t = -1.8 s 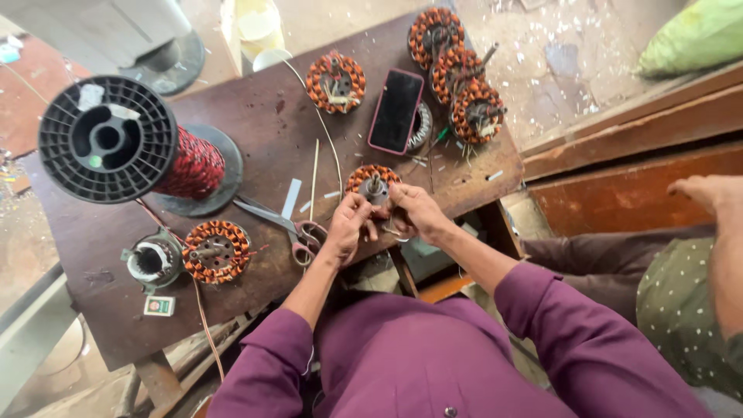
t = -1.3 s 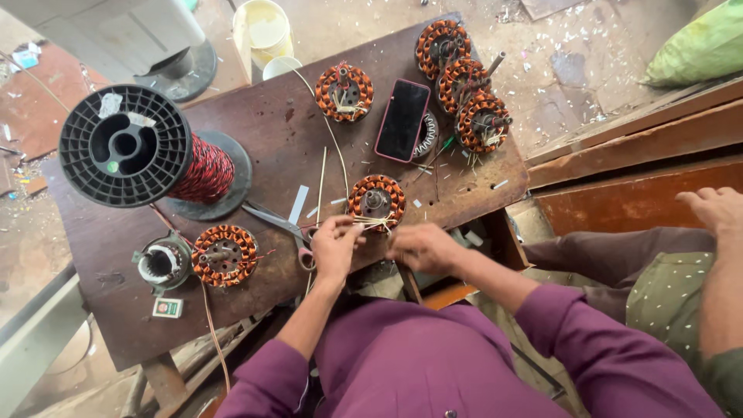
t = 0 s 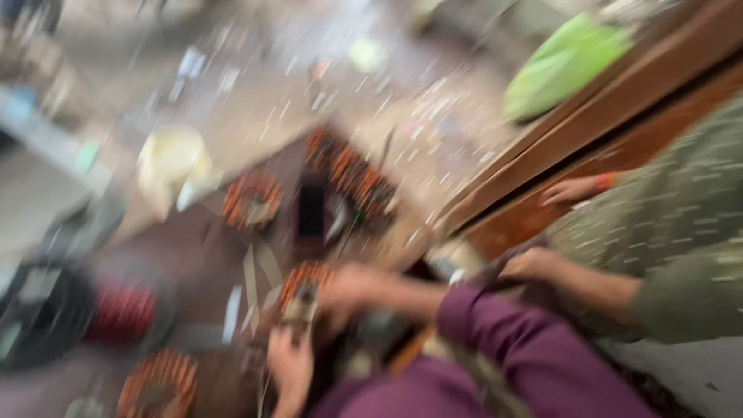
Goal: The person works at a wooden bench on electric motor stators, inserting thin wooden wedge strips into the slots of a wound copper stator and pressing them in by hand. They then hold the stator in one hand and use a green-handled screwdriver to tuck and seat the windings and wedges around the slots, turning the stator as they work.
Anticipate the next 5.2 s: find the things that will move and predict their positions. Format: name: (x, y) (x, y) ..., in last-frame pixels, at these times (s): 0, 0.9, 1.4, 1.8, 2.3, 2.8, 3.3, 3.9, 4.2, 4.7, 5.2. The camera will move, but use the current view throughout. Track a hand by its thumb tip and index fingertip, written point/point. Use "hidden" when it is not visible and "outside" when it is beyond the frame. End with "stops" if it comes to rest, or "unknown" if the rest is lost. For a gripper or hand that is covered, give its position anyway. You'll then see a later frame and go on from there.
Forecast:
copper-wound stator: (305, 290) (318, 292) (318, 292) (314, 291) (312, 294) (311, 297) (311, 297) (312, 305) (308, 297) stops
pink-handled scissors: hidden (214, 358) (364, 354) (380, 314) (342, 298) (377, 308) (376, 259) stops
left hand: (306, 317)/(294, 314) (339, 372)/(322, 361) (328, 311)/(314, 301) (321, 311)/(318, 314) (316, 306)/(317, 313) (316, 316)/(315, 323) (335, 312)/(330, 307) (304, 335)/(302, 299) (313, 327)/(298, 306) (302, 316)/(298, 306) (300, 320)/(304, 307)
right hand: (315, 333)/(295, 329) (211, 386)/(220, 343) (401, 381)/(351, 366) (404, 304)/(379, 337) (352, 300)/(330, 318) (396, 331)/(366, 317) (366, 305)/(357, 290) (322, 345)/(326, 340) (321, 331)/(325, 327) (318, 331)/(322, 327) (312, 311)/(317, 307)

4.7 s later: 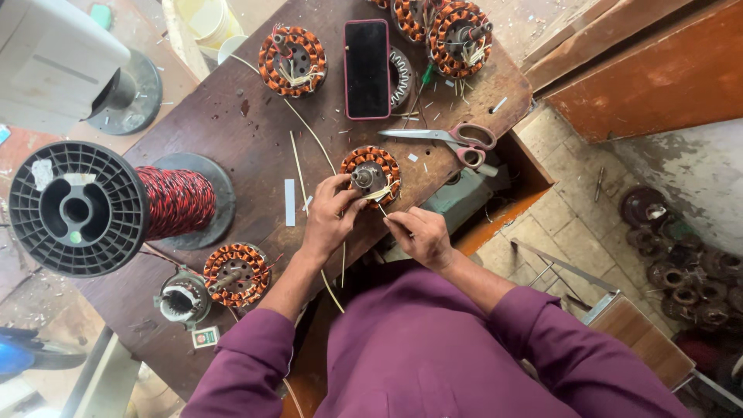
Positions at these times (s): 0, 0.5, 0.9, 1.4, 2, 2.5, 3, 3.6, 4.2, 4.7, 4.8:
copper-wound stator: (370, 176) (370, 174) (370, 176) (371, 174) (370, 173) (369, 173) (372, 168) (376, 167) (377, 163) stops
left hand: (365, 201)/(360, 190) (363, 204)/(367, 191) (375, 215)/(363, 185) (373, 212)/(358, 168) (366, 199)/(369, 192) (367, 201)/(372, 188) (379, 202)/(379, 188) (379, 191)/(377, 182) (392, 204)/(379, 198) (401, 185)/(406, 189) (400, 196)/(405, 196)
right hand: (384, 218)/(388, 214) (376, 197)/(381, 193) (395, 216)/(398, 212) (381, 212)/(384, 207) (373, 195)/(378, 189) (372, 194)/(372, 184) (375, 203)/(380, 179) (389, 189)/(381, 182) (397, 186)/(388, 181) (422, 211)/(393, 210) (422, 199)/(402, 189)

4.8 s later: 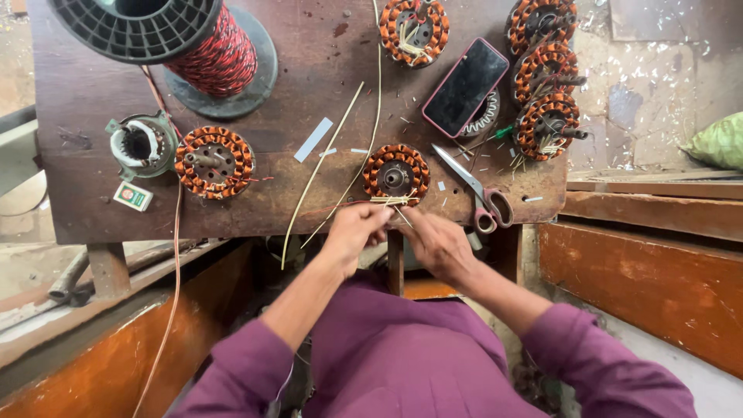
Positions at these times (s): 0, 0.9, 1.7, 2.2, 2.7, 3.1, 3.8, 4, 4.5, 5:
left hand: (390, 214)/(394, 217) (391, 229)/(387, 227) (389, 227)/(386, 222) (382, 221)/(381, 217) (391, 174)/(387, 176) (384, 182)/(382, 181) (379, 220)/(389, 212) (384, 225)/(380, 214) (378, 189)/(376, 191) (379, 183)/(379, 187)
right hand: (408, 231)/(399, 210) (402, 203)/(401, 187) (395, 208)/(403, 202) (405, 189)/(408, 182) (392, 167)/(391, 192) (403, 217)/(390, 213) (367, 242)/(365, 238) (368, 228)/(365, 231) (384, 229)/(381, 219) (405, 256)/(390, 242)

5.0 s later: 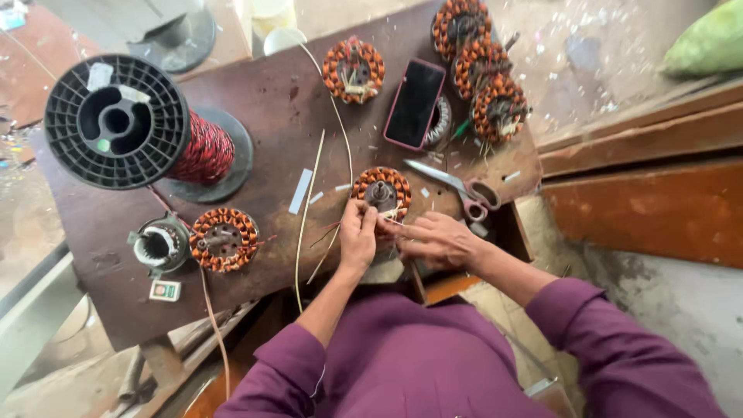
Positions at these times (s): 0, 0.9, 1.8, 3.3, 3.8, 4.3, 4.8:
copper-wound stator: (381, 195) (380, 200) (386, 192) (391, 207) (387, 201) (377, 208) (375, 208)
pink-handled scissors: (459, 186) (465, 224) (412, 230) (455, 188) stops
left hand: (374, 204)/(374, 207) (374, 219)/(370, 217) (389, 201)/(378, 206) (430, 176)/(428, 185) (367, 194)/(356, 193) (377, 234)/(382, 219) (377, 231)/(385, 231)
right hand: (417, 261)/(399, 253) (479, 267)/(459, 223) (407, 229)/(394, 239) (415, 162)/(404, 159) (426, 203)/(427, 198) (382, 236)/(377, 229) (376, 239)/(370, 231)

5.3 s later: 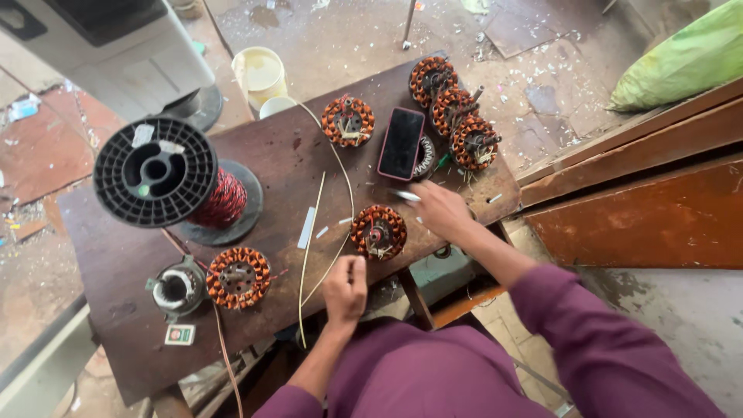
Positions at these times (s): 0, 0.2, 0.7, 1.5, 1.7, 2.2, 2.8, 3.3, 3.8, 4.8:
pink-handled scissors: (418, 200) (431, 206) (419, 237) (409, 238) (410, 243) (409, 241) (446, 258) (415, 276) (411, 271) (426, 225)
left hand: (360, 253)/(360, 255) (375, 213)/(380, 208) (378, 212)/(379, 207) (381, 212)/(383, 210) (376, 218)/(378, 214) (380, 222)/(382, 221) (369, 199)/(355, 180) (381, 246)/(385, 239) (379, 244)/(380, 238) (398, 283)/(388, 245)
right hand: (402, 195)/(405, 187) (439, 214)/(441, 190) (432, 273)/(423, 234) (413, 263)/(419, 226) (415, 275)/(423, 244) (422, 266)/(421, 233) (432, 283)/(446, 265) (407, 311)/(423, 278) (404, 303)/(414, 274) (429, 233)/(429, 219)

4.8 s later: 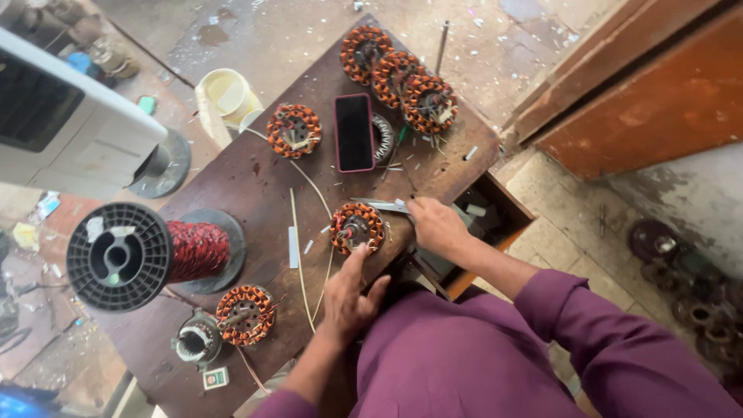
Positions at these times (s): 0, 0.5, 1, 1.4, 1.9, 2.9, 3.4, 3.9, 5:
copper-wound stator: (356, 229) (356, 229) (356, 229) (356, 229) (343, 241) (364, 275) (398, 306) (400, 305) (412, 318)
green-handled screwdriver: (401, 137) (401, 137) (400, 141) (370, 143) (308, 135) (364, 151) (447, 371) (464, 343) (457, 256)
left hand: (386, 276)/(361, 246) (355, 291)/(335, 272) (350, 283)/(338, 266) (347, 277)/(343, 265) (306, 260)/(329, 239) (300, 275)/(347, 235) (348, 282)/(398, 253) (338, 292)/(398, 248) (365, 296)/(408, 260)
right hand: (408, 212)/(404, 198) (381, 157)/(383, 171) (378, 163)/(382, 171) (372, 176)/(367, 192) (305, 176)/(306, 196) (375, 224)/(361, 221) (431, 285)/(413, 265) (502, 360)/(469, 329) (425, 284)/(430, 262)

